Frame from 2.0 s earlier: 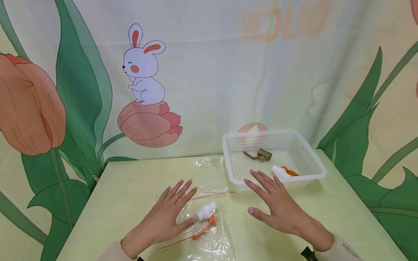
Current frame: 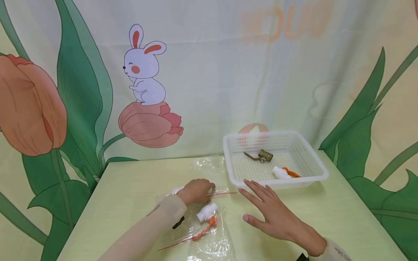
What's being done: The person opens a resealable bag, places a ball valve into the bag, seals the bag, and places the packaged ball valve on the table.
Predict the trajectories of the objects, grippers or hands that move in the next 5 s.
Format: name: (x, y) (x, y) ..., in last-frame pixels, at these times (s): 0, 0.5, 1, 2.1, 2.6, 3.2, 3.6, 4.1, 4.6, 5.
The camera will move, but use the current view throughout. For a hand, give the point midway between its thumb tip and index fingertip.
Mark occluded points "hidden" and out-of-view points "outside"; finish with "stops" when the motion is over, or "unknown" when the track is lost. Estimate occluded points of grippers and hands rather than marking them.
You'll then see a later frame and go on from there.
clear resealable bag with red zip line: (210, 174) (211, 173) (202, 165) (180, 153) (177, 157) (189, 162) (198, 165) (206, 172) (211, 176) (213, 179)
left hand: (206, 187) (203, 182) (197, 172) (191, 151) (193, 147) (203, 151) (210, 154) (215, 158) (214, 162) (207, 163)

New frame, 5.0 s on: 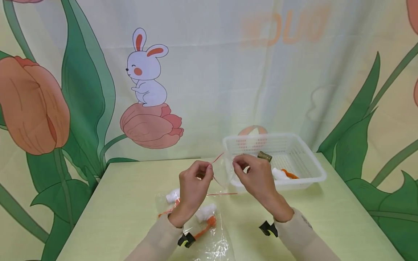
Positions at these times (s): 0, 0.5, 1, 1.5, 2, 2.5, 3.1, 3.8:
clear resealable bag with red zip line: (213, 178) (215, 179) (213, 183) (208, 186) (200, 187) (196, 186) stops
left hand: (207, 163) (200, 165) (199, 170) (198, 172) stops
right hand: (227, 160) (234, 161) (232, 168) (224, 173) (222, 169) (247, 152) (268, 150) (278, 161)

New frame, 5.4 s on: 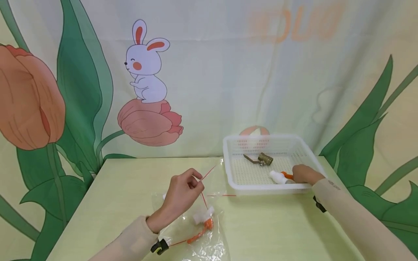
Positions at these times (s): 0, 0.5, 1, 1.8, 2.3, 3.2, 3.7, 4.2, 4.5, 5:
clear resealable bag with red zip line: (199, 194) (195, 194) (195, 194) (201, 192) (203, 190) (206, 190) (210, 191) (213, 193) stops
white ball valve with orange handle: (280, 177) (277, 175) (274, 159) (263, 150) (251, 155) (230, 174) (228, 183) (227, 189) stops
left hand: (197, 177) (195, 176) (194, 176) (199, 173) (202, 171) (204, 172) (206, 173) (210, 174) (213, 174) (214, 175)
right hand: (280, 174) (278, 168) (276, 156) (269, 149) (261, 152) (242, 162) (239, 169) (231, 173) (226, 174) (219, 175)

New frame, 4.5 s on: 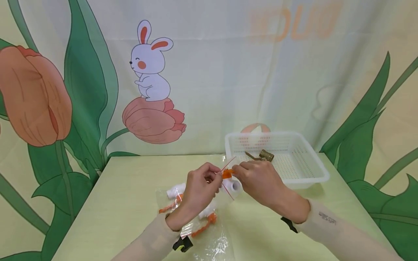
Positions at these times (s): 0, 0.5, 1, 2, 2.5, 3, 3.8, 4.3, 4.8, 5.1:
clear resealable bag with red zip line: (217, 188) (218, 189) (218, 191) (215, 190) (214, 187) (216, 186) (216, 188) (222, 188) (227, 191) (227, 185)
white ball valve with orange handle: (231, 183) (229, 184) (226, 190) (217, 198) (214, 195) (214, 194) (213, 196) (220, 196) (231, 201) (231, 196)
left hand: (216, 169) (217, 170) (217, 170) (210, 164) (206, 161) (206, 159) (206, 160) (206, 163) (202, 166) (207, 162)
right hand: (229, 169) (222, 170) (223, 175) (223, 160) (235, 157) (227, 170) (224, 173) (229, 164) (230, 160) (231, 158)

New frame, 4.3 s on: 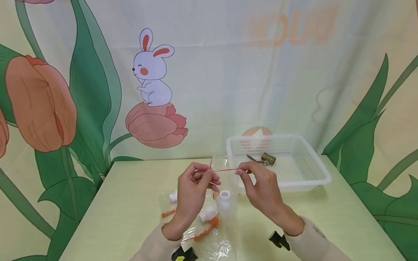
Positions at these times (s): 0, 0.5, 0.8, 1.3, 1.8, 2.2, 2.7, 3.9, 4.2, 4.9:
clear resealable bag with red zip line: (223, 191) (228, 193) (228, 187) (230, 191) (228, 191) (227, 193) (225, 194) (228, 196) (228, 195) (227, 199)
white ball valve with orange handle: (222, 199) (233, 203) (232, 199) (235, 203) (232, 204) (231, 208) (226, 207) (230, 210) (230, 207) (229, 212)
left hand: (207, 166) (203, 169) (208, 165) (223, 162) (225, 167) (226, 169) (226, 168) (225, 170) stops

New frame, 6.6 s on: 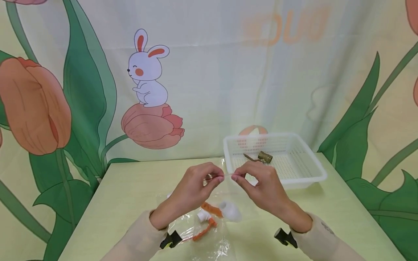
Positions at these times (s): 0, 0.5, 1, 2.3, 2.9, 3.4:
white ball valve with orange handle: (226, 211) (230, 212) (230, 210) (235, 208) (235, 207) (233, 205)
left hand: (218, 174) (215, 175) (213, 176) (207, 179) (204, 179) (201, 177)

